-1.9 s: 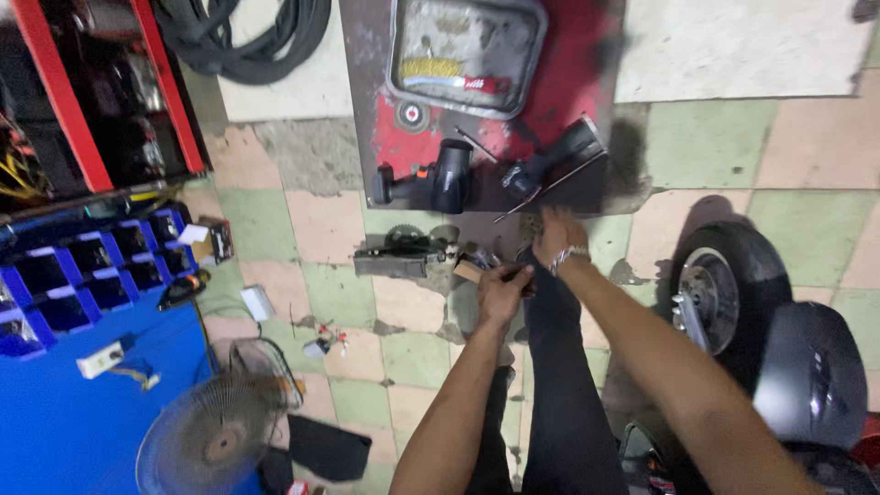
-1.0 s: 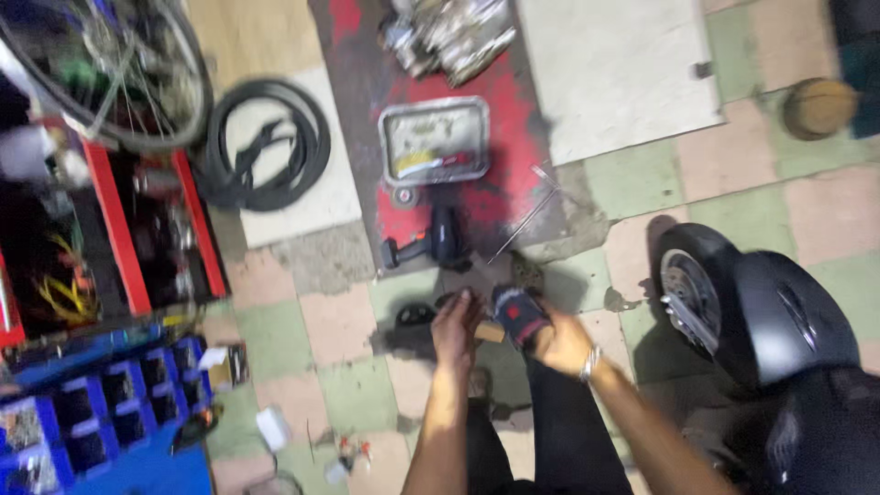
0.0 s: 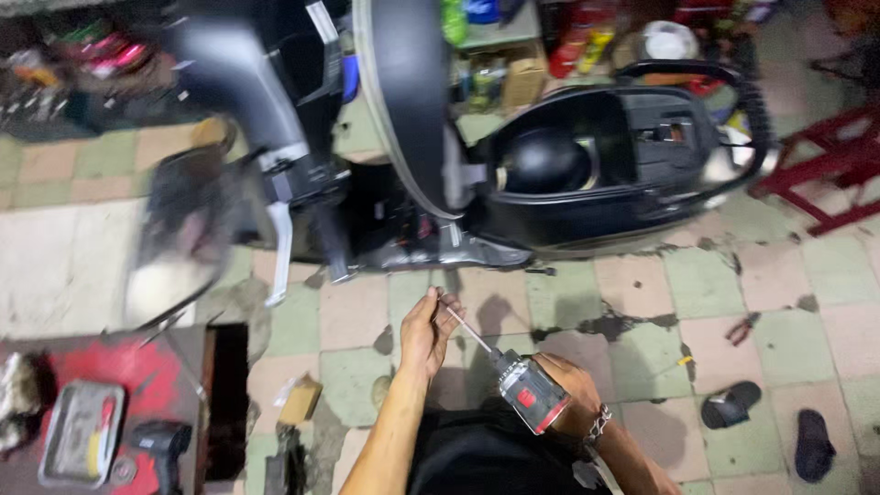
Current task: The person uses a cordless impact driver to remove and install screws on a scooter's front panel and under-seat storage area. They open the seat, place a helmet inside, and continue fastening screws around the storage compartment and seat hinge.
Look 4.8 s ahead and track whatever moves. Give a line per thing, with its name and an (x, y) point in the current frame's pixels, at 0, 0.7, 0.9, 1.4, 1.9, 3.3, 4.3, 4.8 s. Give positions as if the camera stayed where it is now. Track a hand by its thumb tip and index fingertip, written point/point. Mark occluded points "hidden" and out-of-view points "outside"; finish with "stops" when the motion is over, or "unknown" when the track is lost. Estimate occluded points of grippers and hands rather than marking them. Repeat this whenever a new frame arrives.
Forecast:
grey and red cordless impact driver: (531, 393) (578, 169) (586, 158) (574, 195) (595, 171) stops
black plastic scooter storage bin: (594, 154) (594, 154) (594, 154) (592, 181) (604, 166) stops
left hand: (428, 289)/(443, 291) (590, 191)/(559, 178) (593, 189)/(564, 173) (576, 224)/(538, 204) (663, 224)/(665, 202) (661, 218)/(663, 204) (666, 217)/(669, 203) (678, 205)/(684, 195)
right hand: (526, 393)/(525, 367) (584, 217)/(600, 175) (649, 220)/(672, 192) (676, 206)/(683, 206) (682, 201)/(678, 210) (674, 180)/(674, 183) (666, 175)/(665, 161) (680, 164)/(665, 178)

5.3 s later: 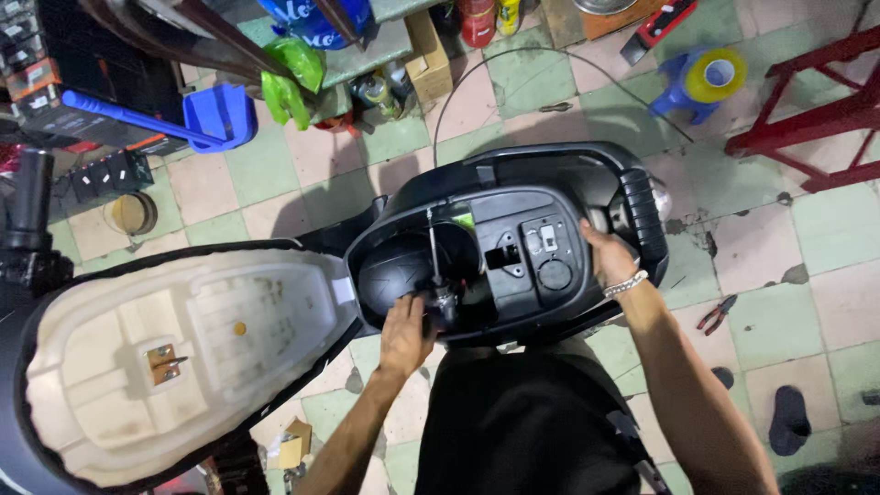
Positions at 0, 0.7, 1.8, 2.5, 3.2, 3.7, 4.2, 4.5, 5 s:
grey and red cordless impact driver: (440, 305) (460, 291) (468, 304) (572, 311) (555, 276) (554, 274) (549, 272) (548, 274) (558, 276)
left hand: (436, 326)/(421, 294) (477, 310)/(443, 293) (470, 325)/(434, 283) (523, 322)/(542, 270) (526, 306)/(514, 254) (531, 307)/(509, 248) (532, 304)/(503, 254) (535, 306)/(507, 267) (544, 305)/(515, 260)
right hand: (584, 223)/(578, 244) (593, 220)/(570, 222) (569, 224)/(551, 227) (566, 225)/(550, 224) (561, 223)/(553, 232) (561, 224)/(551, 231) (564, 221)/(553, 232) (571, 220)/(557, 244) (568, 228)/(553, 229)

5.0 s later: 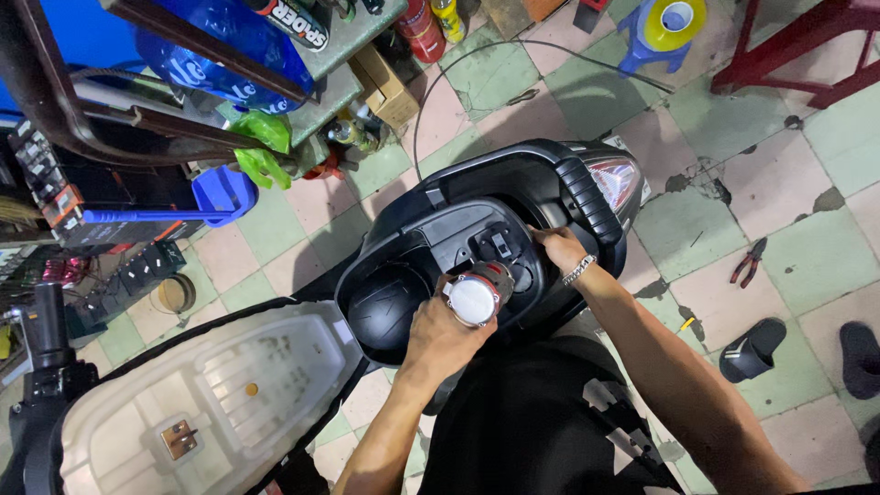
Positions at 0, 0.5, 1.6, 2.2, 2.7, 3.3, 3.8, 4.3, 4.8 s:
grey and red cordless impact driver: (478, 293) (487, 294) (433, 289) (442, 283) (470, 287) (456, 283) (432, 278) stops
left hand: (491, 317)/(459, 279) (500, 318)/(464, 281) (461, 310)/(451, 305) (468, 304)/(453, 287) (480, 312)/(452, 270) (475, 305)/(450, 280) (460, 293)/(454, 281) stops
right hand: (528, 226)/(517, 230) (531, 225)/(520, 231) (513, 237)/(525, 238) (514, 236)/(525, 238) (516, 238)/(527, 234) (516, 237)/(528, 232) (514, 234)/(527, 230) stops

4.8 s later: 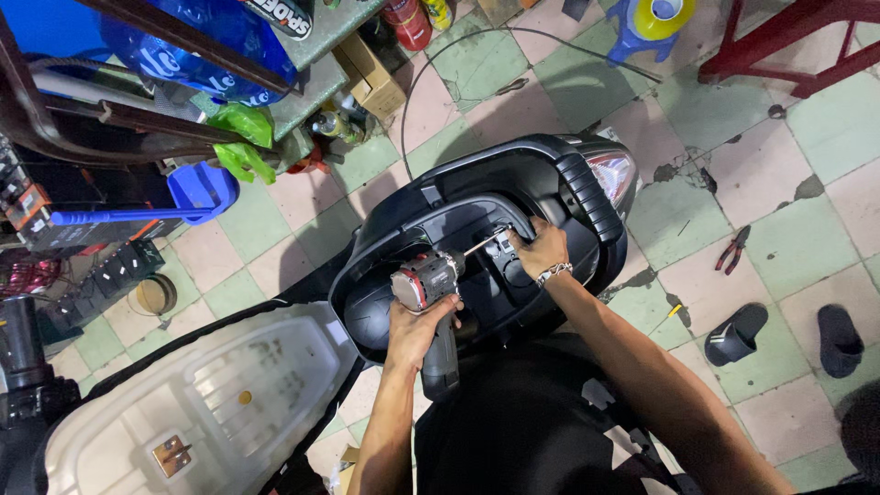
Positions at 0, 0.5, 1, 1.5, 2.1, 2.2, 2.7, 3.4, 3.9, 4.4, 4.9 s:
grey and red cordless impact driver: (426, 282) (454, 263) (474, 242) (487, 253) (473, 243) (478, 245) (396, 238) (467, 280) (487, 401) (492, 417) (542, 413)
left hand: (455, 297)/(450, 284) (472, 288)/(455, 259) (486, 273)/(452, 229) (498, 283)/(455, 232) (495, 269)/(471, 266) (502, 263)/(467, 253) (429, 257)/(420, 261) (426, 372)/(415, 356) (406, 355)/(397, 353) (407, 314)/(388, 309) (447, 380)/(447, 368)
right hand: (507, 232)/(526, 232) (509, 234)/(521, 229) (511, 236)/(518, 223) (513, 230)/(523, 209) (517, 237)/(530, 204) (513, 228)/(527, 189) (520, 223)/(524, 182) (462, 350)/(444, 320) (486, 423)/(483, 412) (491, 429)/(486, 417) (534, 426)/(534, 416)

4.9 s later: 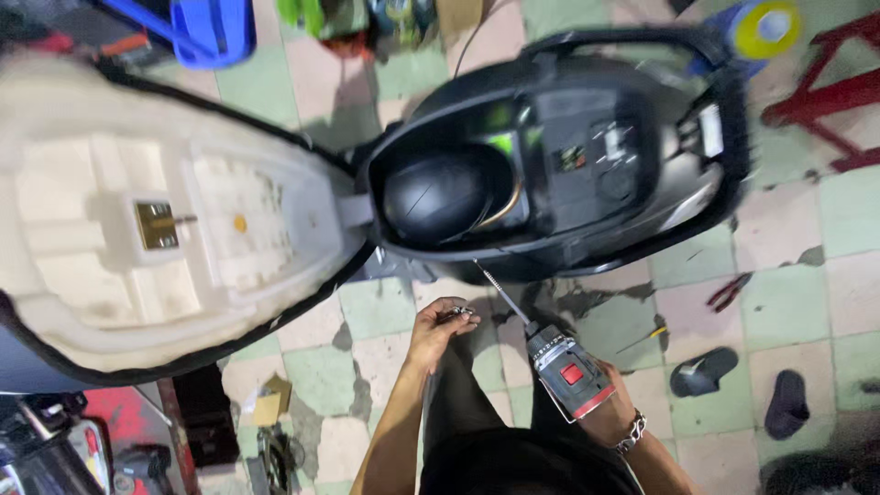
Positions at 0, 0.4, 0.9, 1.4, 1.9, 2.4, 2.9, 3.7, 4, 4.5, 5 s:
grey and red cordless impact driver: (569, 374) (653, 315) (642, 287) (641, 288) (627, 284) (625, 261) (631, 235) (639, 204) (636, 202) (652, 215) (635, 213)
small metal bolts: (463, 312) (529, 223) (554, 176) (561, 180) (565, 196) (563, 200) (574, 199) hidden hidden hidden hidden
left hand: (466, 314)/(466, 303) (542, 222)/(544, 216) (549, 158)/(555, 172) (558, 165)/(563, 172) (576, 189)/(565, 193) (569, 195)/(563, 194) (580, 203)/(581, 191) stops
right hand: (557, 386)/(559, 376) (639, 332)/(641, 318) (648, 309)/(649, 284) (642, 310)/(646, 285) (638, 318)/(643, 286) (642, 296)/(654, 276) (651, 271)/(671, 271) (676, 232)/(695, 237) (674, 227)/(686, 227) (685, 242)/(695, 236) (673, 236)/(689, 238)

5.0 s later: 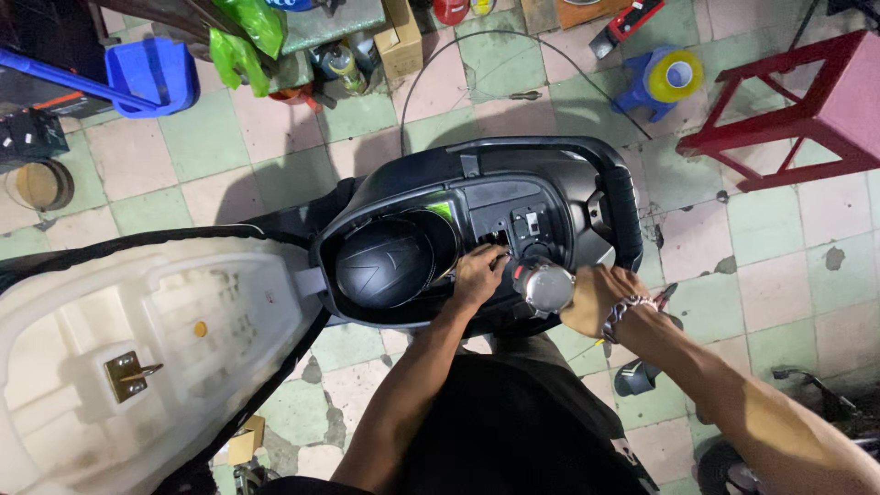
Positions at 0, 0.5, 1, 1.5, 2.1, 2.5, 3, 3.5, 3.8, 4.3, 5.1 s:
grey and red cordless impact driver: (545, 285) (546, 276) (538, 279) (558, 310) (554, 329) (550, 330) (548, 322) (547, 297) (543, 266) (536, 225) (525, 220)
left hand: (507, 259)/(506, 250) (503, 261)/(499, 248) (485, 253)/(485, 257) (484, 233)/(489, 231) (475, 222)/(484, 228) (482, 227)/(486, 231) (489, 232)/(498, 240) (496, 230)/(501, 236) (498, 232)/(494, 236) (501, 228)/(497, 220) (495, 222)/(488, 210)
right hand: (572, 307)/(587, 304) (571, 301)/(588, 295) (566, 300)/(582, 287) (571, 329)/(571, 287) (562, 345)/(563, 308) (565, 349)/(566, 310) (554, 349)/(558, 314) (554, 329)/(568, 312) (559, 296)/(571, 293) (562, 250)/(568, 243) (548, 247)/(564, 232)

